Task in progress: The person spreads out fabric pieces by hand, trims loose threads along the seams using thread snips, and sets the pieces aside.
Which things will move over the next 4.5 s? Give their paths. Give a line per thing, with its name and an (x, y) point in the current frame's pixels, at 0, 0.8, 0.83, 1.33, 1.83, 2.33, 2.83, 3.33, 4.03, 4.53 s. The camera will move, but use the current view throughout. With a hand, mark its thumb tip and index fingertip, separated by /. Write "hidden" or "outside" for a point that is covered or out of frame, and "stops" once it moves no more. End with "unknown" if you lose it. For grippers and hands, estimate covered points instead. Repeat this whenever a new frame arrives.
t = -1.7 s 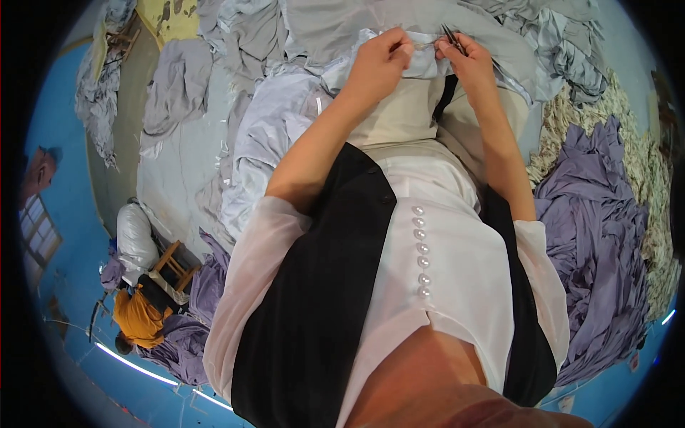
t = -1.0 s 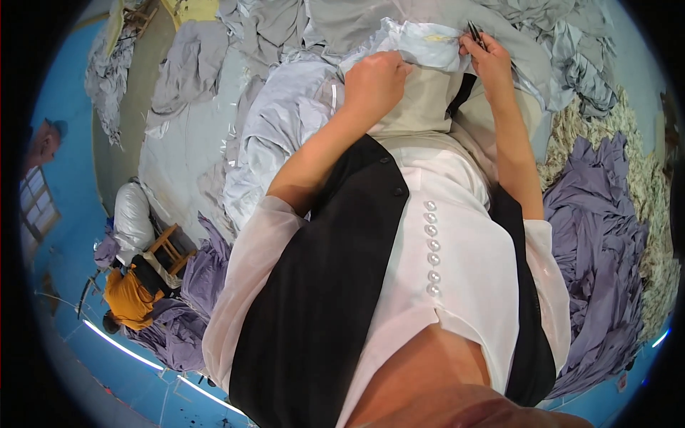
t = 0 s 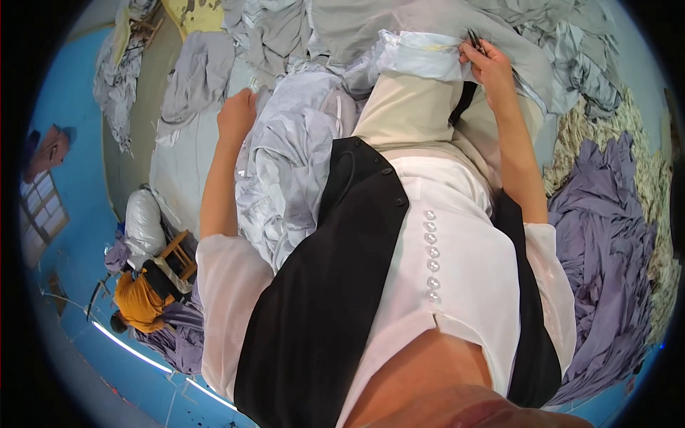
black thread snips: (476, 43) (588, 94) (590, 97) (548, 81) (470, 71) (461, 73) (478, 75) (474, 66) (466, 70) (506, 69)
grey fabric piece with pale blue lining: (423, 29) (466, 40) (468, 41) (462, 37) (438, 31) stops
left hand: (258, 91)/(254, 93) (462, 130)/(485, 133) (456, 119)/(479, 121) (431, 52)/(424, 32) (433, 57)/(435, 61) (430, 46)/(433, 56) (434, 53)/(430, 66) (436, 54)/(434, 66) stops
right hand: (470, 47)/(466, 48) (577, 96)/(574, 90) (577, 97)/(576, 92) (534, 72)/(536, 66) (460, 68)/(463, 58) (454, 71)/(461, 65) (459, 70)/(464, 63) (458, 71)/(460, 71) (452, 69)/(457, 58) (483, 69)/(483, 70)

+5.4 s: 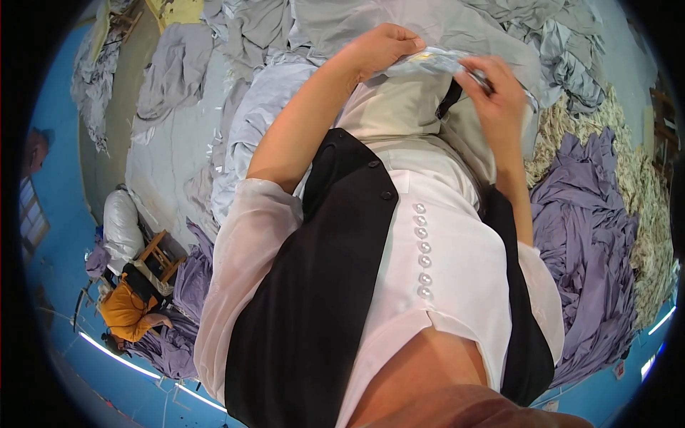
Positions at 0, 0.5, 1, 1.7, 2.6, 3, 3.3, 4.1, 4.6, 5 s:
black thread snips: (479, 78) (465, 67) (515, 138) (500, 154) (504, 111) (492, 138) (530, 127) (538, 124) (540, 124) (512, 77)
grey fabric piece with pale blue lining: (426, 24) (422, 23) (427, 25) (427, 23) (436, 32) (432, 32) (435, 39) (445, 41) (462, 40) (436, 24)
left hand: (427, 44)/(427, 58) (427, 43)/(425, 58) (422, 41)/(423, 53) (415, 36)/(418, 47) (385, 29)/(387, 36) (372, 31)/(381, 37) (425, 185)/(432, 183) (442, 86)/(443, 84) (427, 119)/(431, 110) (363, 44)/(375, 33)
right hand: (462, 73)/(469, 67) (446, 69)/(448, 69) (501, 127)/(505, 127) (502, 160)/(504, 154) (490, 114)/(497, 124) (477, 141)/(476, 143) (511, 118)/(516, 128) (527, 112)/(528, 117) (533, 114)/(534, 115) (498, 66)/(502, 53)

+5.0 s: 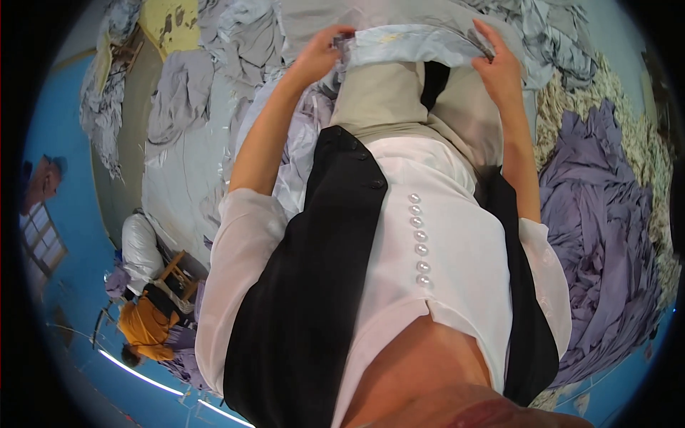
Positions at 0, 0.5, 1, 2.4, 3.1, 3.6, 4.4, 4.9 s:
black thread snips: (489, 56) (630, 67) (573, 66) (529, 62) (462, 60) (465, 64) (460, 72) (477, 44)
grey fabric piece with pale blue lining: (407, 19) (417, 21) (429, 22) (416, 20) (408, 20) stops
left hand: (344, 49)/(353, 37) (420, 74)/(427, 59) (404, 41)/(411, 49) (401, 47)/(407, 54) (414, 51)/(419, 62) (412, 51)/(422, 60) (413, 49)/(425, 59) (412, 76)/(420, 69)
right hand: (473, 48)/(476, 35) (614, 55)/(613, 45) (555, 55)/(554, 49) (515, 61)/(515, 59) (444, 64)/(447, 57) (461, 60)/(464, 56) (445, 66)/(453, 60) (452, 45)/(455, 39)

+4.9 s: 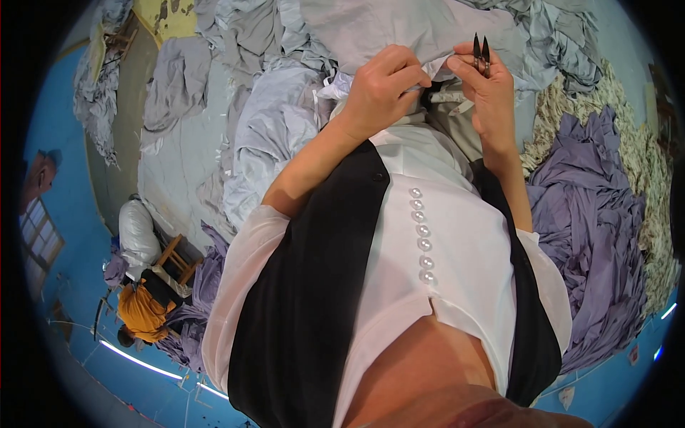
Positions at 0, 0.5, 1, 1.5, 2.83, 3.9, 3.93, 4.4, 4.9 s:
black thread snips: (482, 57) (476, 59) (460, 76) (454, 61) (499, 59) (569, 75) (570, 76) (540, 57) (488, 56)
grey fabric piece with pale blue lining: (415, 28) (413, 29) (412, 28) (412, 28) (416, 28) (424, 32) (423, 31) (399, 31) (396, 25)
left hand: (414, 85)/(423, 81) (414, 71)/(409, 69) (426, 68)/(429, 69) (428, 80)/(427, 78) (410, 79)/(405, 58) (353, 68)/(346, 60) (351, 64)/(344, 58) (347, 54)/(349, 44) (381, 62)/(380, 45)
right hand: (456, 56)/(460, 49) (446, 63)/(451, 53) (441, 76)/(451, 67) (446, 72)/(442, 68) (473, 59)/(472, 52) (553, 68)/(555, 66) (554, 69)/(556, 66) (522, 44)/(528, 35) (468, 74)/(461, 49)

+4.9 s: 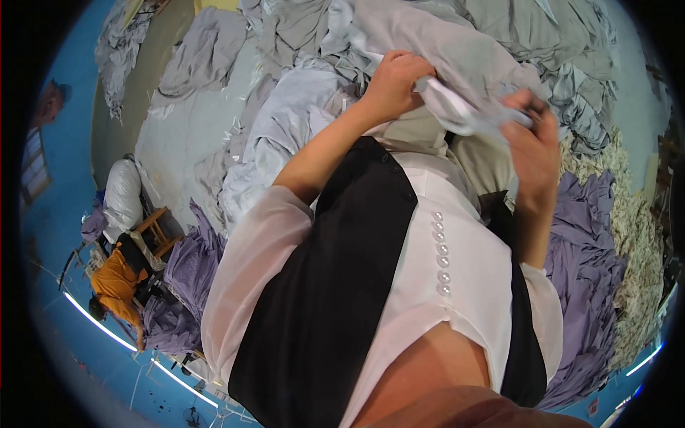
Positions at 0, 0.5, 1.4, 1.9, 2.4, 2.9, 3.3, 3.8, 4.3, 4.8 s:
black thread snips: (530, 116) (669, 265) (582, 199) (574, 202) (534, 149) (516, 132) (533, 233) (511, 144) (552, 150) (540, 141)
grey fabric piece with pale blue lining: (455, 62) (510, 65) (479, 90) (464, 75) (480, 79) (470, 74) (474, 79) (473, 80) (475, 74) (479, 74)
left hand: (426, 90)/(431, 74) (293, 42)/(294, 35) (234, 85)/(235, 78) (488, 96)/(489, 132) (477, 98)/(488, 119) (476, 97)/(484, 117) (476, 107)/(481, 129) (455, 103)/(445, 120) (497, 106)/(494, 131) (497, 104)/(502, 123)

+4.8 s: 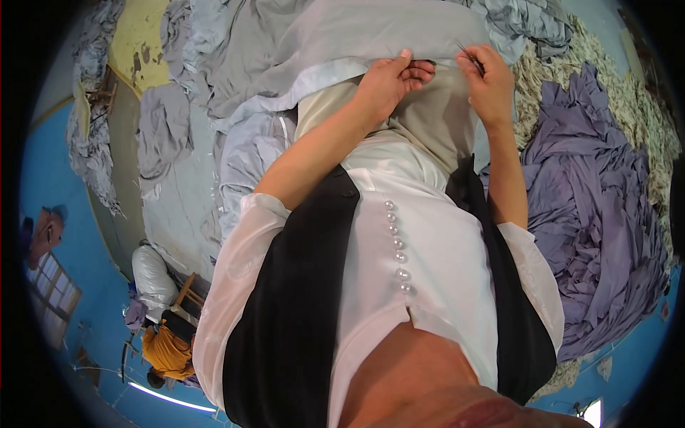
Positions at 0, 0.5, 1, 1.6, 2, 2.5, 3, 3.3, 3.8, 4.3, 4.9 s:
black thread snips: (473, 61) (468, 63) (489, 68) (490, 75) (436, 60) (452, 126) (434, 55) (446, 134) (483, 65) (585, 52) (540, 81)
grey fabric piece with pale blue lining: (369, 32) (367, 32) (372, 34) (375, 32) (365, 31) (356, 32) (359, 33) (360, 34) (360, 39) (369, 6) (365, 38)
left hand: (406, 50)/(425, 65) (402, 50)/(424, 63) (394, 52)/(413, 64) (392, 51)/(412, 62) (396, 53)/(416, 65) (392, 53)/(412, 66) (399, 56)/(415, 69) (397, 55)/(416, 67) (347, 66)/(350, 56) (245, 70)/(245, 60) (280, 108)/(287, 92)
right hand: (459, 60)/(464, 55) (460, 63)/(463, 57) (479, 58)/(482, 56) (473, 65)/(480, 62) (429, 61)/(434, 55) (433, 124)/(435, 123) (431, 58)/(437, 53) (435, 154)/(438, 150) (471, 63)/(471, 51) (574, 33)/(576, 29) (532, 72)/(536, 70)

